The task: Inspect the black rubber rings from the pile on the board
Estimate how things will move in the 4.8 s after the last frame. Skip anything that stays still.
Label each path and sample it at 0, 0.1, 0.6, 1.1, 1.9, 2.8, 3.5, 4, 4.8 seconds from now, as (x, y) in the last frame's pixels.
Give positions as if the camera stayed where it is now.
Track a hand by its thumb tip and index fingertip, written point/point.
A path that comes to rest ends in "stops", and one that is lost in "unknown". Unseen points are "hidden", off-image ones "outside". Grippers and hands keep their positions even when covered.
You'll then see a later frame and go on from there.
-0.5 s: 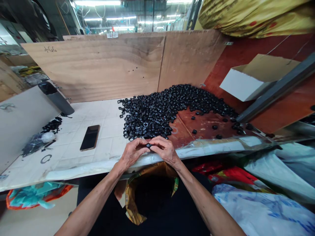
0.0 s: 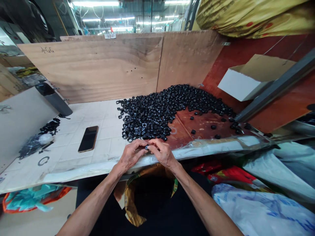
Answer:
black rubber ring: (147, 147) (147, 146) (147, 147) (146, 150) (143, 160) hidden hidden hidden hidden
black rubber ring: hidden hidden hidden hidden hidden (152, 141) (140, 144) (140, 144) (140, 147)
left hand: (146, 150)/(147, 146) (146, 150)/(146, 146) (146, 150)/(146, 147) (146, 152)/(146, 150) (141, 164)/(143, 160) (137, 144)/(137, 140) (140, 148)/(138, 143) (140, 148)/(139, 145) (140, 150)/(138, 147)
right hand: (149, 147)/(148, 144) (149, 148)/(147, 145) (150, 148)/(147, 149) (150, 151)/(146, 150) (145, 160)/(146, 162) (154, 143)/(152, 141) (143, 146)/(142, 144) (142, 145)/(145, 152) (144, 147)/(139, 144)

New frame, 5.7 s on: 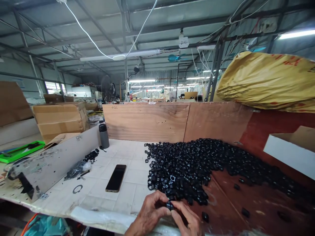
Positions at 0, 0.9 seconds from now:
black rubber ring: (170, 205) outside
left hand: (171, 214)/(166, 205) outside/(173, 235)

